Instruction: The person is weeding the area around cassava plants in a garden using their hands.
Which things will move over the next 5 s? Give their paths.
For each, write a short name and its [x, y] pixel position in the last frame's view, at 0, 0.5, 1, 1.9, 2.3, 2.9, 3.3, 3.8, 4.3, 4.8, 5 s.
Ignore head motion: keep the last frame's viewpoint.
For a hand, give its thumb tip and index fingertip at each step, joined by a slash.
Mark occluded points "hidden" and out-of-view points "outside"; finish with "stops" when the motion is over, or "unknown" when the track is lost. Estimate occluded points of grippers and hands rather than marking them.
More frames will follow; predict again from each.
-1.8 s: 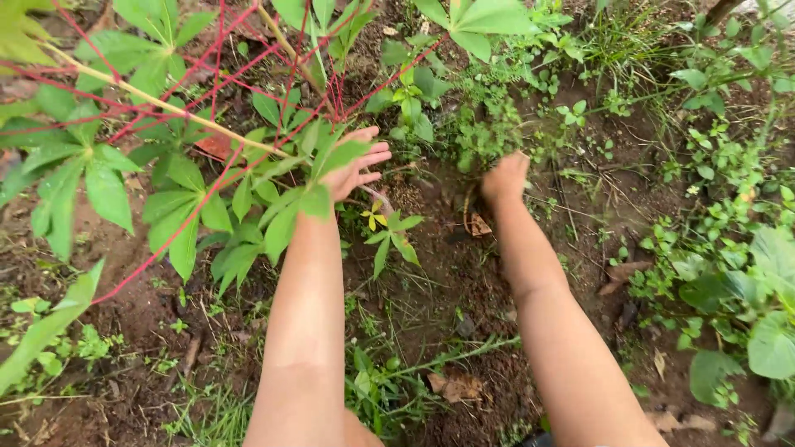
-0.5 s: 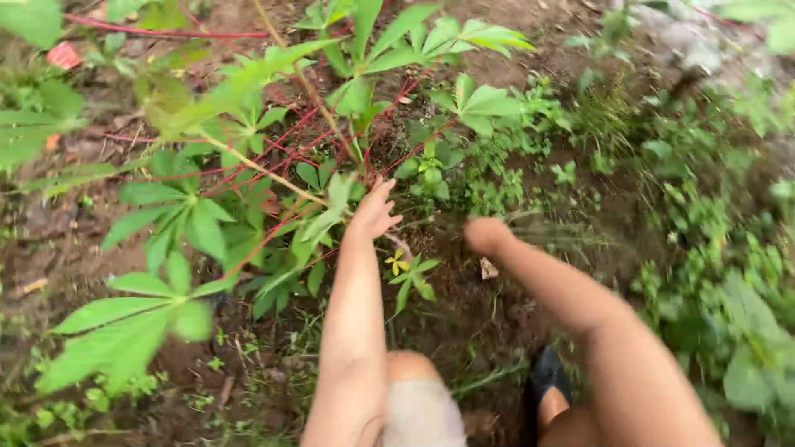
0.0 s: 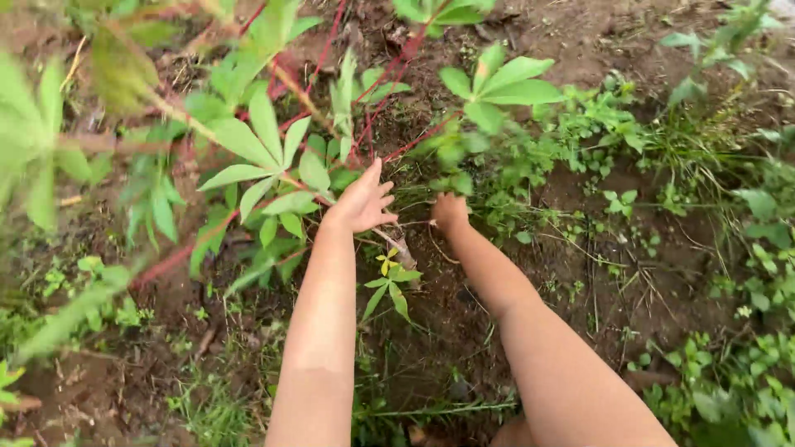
bunch of grass and leafy weeds: [482, 189] [513, 179] [538, 197] [557, 185] [566, 208] [558, 199] [602, 193] [604, 223] [585, 231] [573, 254] [573, 254]
left hand: [376, 157]/[377, 167] [373, 154]/[387, 157] [383, 148]/[387, 149] [372, 147]/[390, 149] [373, 145]/[396, 145] [381, 143]/[397, 147] [392, 142]/[398, 150] [420, 134]/[430, 126] [440, 133]/[456, 109] [442, 155]/[448, 138] [451, 167]/[465, 146]
right hand: [438, 208]/[442, 203] [458, 218]/[459, 217] [485, 252]/[486, 248] [500, 193]/[506, 190] [514, 230]/[515, 226] [494, 211]/[499, 211] [541, 176]/[546, 162] [539, 205]/[538, 203] [529, 226]/[513, 214] [490, 254]/[506, 254] [506, 257]/[505, 252]

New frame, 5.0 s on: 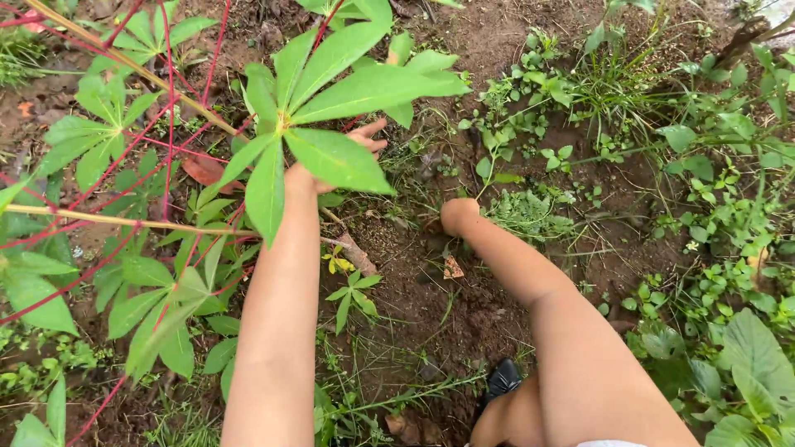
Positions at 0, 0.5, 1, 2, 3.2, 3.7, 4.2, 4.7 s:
bunch of grass and leafy weeds: [512, 209] [500, 185] [539, 169] [511, 175] [545, 130] [551, 149] [551, 173] [615, 186]
left hand: [371, 144]/[384, 123] [382, 136]/[390, 132] [394, 137]/[407, 139] [410, 134]/[415, 137] [407, 139]/[413, 138] [415, 151]/[413, 149] [439, 158]/[439, 154] [446, 169]/[447, 164]
right hand: [453, 224]/[453, 220] [482, 188]/[480, 184] [540, 166]/[545, 163] [463, 133]/[464, 116] [520, 109]/[527, 103] [524, 116]/[529, 119] [560, 143]/[573, 145] [595, 150]/[612, 134]

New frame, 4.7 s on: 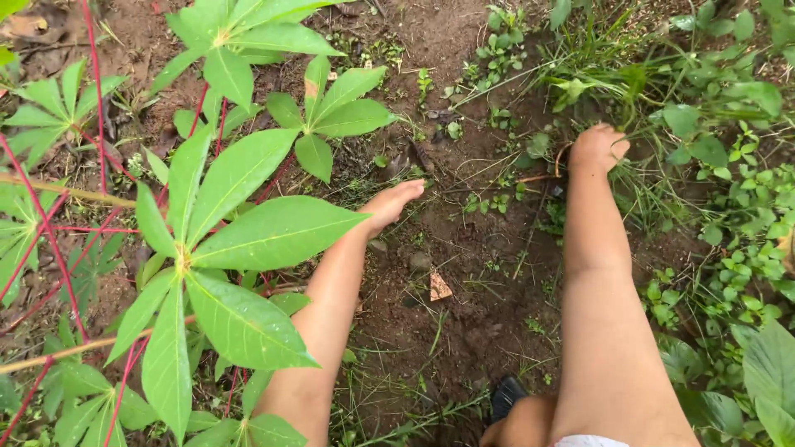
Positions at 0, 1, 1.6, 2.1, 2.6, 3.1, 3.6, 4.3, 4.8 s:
bunch of grass and leafy weeds: [615, 171] [554, 198] [451, 170] [364, 210] [372, 197] [430, 155] [410, 180] [410, 191] [371, 180]
left hand: [422, 188]/[425, 178] [359, 214]/[361, 199] [300, 223]/[304, 208] [289, 230]/[272, 218] [249, 241]/[240, 233] [253, 227]/[240, 222] [254, 227]/[237, 224] [251, 229]/[241, 230] [268, 248]/[249, 240]
right hand: [590, 134]/[608, 115] [506, 191]/[512, 190] [419, 190]/[416, 183] [306, 248]/[287, 243] [311, 221]/[314, 215] [440, 162]/[446, 155] [377, 206]/[381, 191] [357, 195]/[359, 189] [300, 247]/[292, 237]

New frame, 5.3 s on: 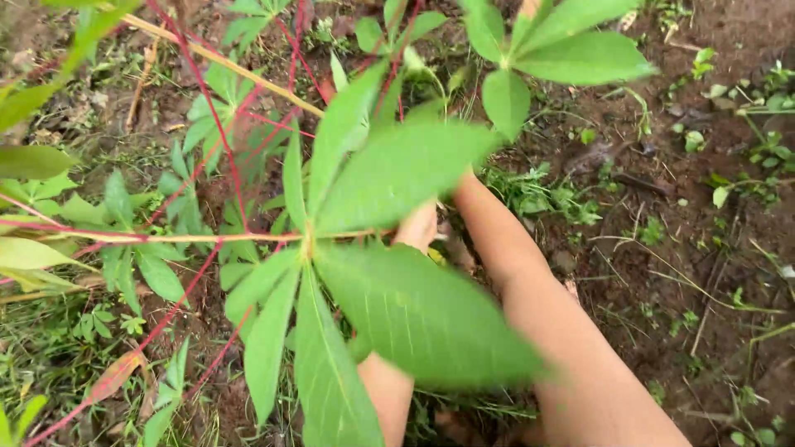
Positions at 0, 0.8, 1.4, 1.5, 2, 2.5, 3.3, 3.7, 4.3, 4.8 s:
bunch of grass and leafy weeds: [522, 189] [652, 213] [702, 300] [707, 334] [648, 419] [408, 332] [399, 331] [399, 331] [399, 331] hidden
left hand: [440, 200]/[425, 170] [478, 166]/[464, 157] [621, 237]/[602, 214] [642, 267]/[622, 246] [695, 397]/[646, 327] [431, 302]/[424, 292] [570, 408]/[538, 385] outside outside outside
right hand: [429, 180]/[425, 152] [617, 165]/[619, 158] [735, 287]/[749, 273] [753, 323]/[767, 302] [634, 376]/[697, 337] [433, 341]/[440, 299] [675, 387]/[674, 370] outside outside outside

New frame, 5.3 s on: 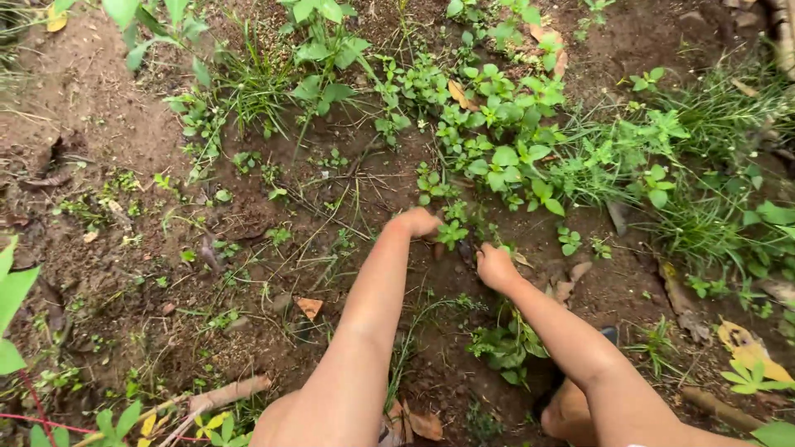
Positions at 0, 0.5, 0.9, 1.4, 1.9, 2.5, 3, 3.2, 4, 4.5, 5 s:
broad-leaved weed plant: [509, 341] [483, 357] [485, 346] [487, 345] [469, 324] [404, 254] [403, 270] [402, 270] [424, 259] [385, 240] [369, 244]
small leafy weed clump: [507, 171] [507, 171] [507, 171] [507, 171] [507, 171] [507, 171] [487, 131] [497, 148] [417, 223] [349, 223] [338, 200]
left hand: [442, 225]/[436, 225] [465, 225]/[455, 238] [480, 238]/[484, 256] [474, 236]/[488, 243] [446, 204]/[455, 205] [399, 179]/[410, 200] [393, 198]/[404, 207] [397, 199]/[409, 206] [387, 184]/[394, 195] [333, 192]/[343, 196] [341, 183]/[347, 194]
right hand: [476, 253]/[481, 256] [484, 259]/[482, 264] [478, 255]/[476, 257] [458, 256]/[460, 249] [440, 247]/[441, 235] [405, 167]/[403, 171] [460, 165]/[460, 141] [468, 163]/[480, 141] [389, 212]/[392, 205] [383, 192]/[374, 174] [385, 139]/[385, 108]

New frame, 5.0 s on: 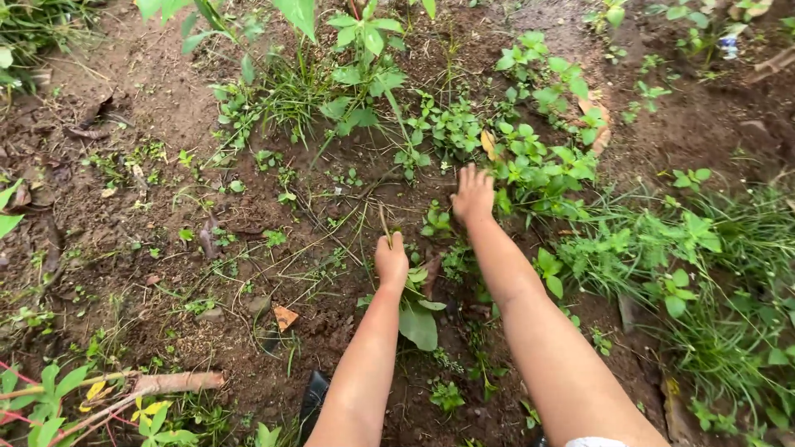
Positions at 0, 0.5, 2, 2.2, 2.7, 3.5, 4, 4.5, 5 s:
broad-leaved weed plant: [414, 313] [412, 313] [408, 348] [415, 348] [426, 340] [438, 336] [448, 336] [452, 344] [457, 344]
small leafy weed clump: [416, 283] [417, 287] [416, 353] [419, 351] [444, 346] [474, 315] [482, 320] [488, 339] [491, 342]
tuft of feathery weeds and grass: [627, 245] [627, 245] [627, 245] [627, 245] [627, 245] [640, 264] [628, 272] [625, 275] [599, 282]
left hand: [396, 232]/[398, 243] [399, 231]/[400, 240] [399, 255]/[394, 260] [405, 255]/[398, 258] [437, 252]/[432, 254] [470, 262]/[463, 269] [475, 260]/[469, 269] [477, 262]/[472, 269] [476, 256]/[474, 262]
right hand: [451, 196]/[461, 166] [470, 201]/[471, 202] [462, 254]/[464, 255] [477, 247]/[477, 244] [557, 288]/[552, 275] [559, 254]/[567, 250] [572, 272]/[571, 273] [581, 279]/[579, 279] [567, 294]/[566, 291]

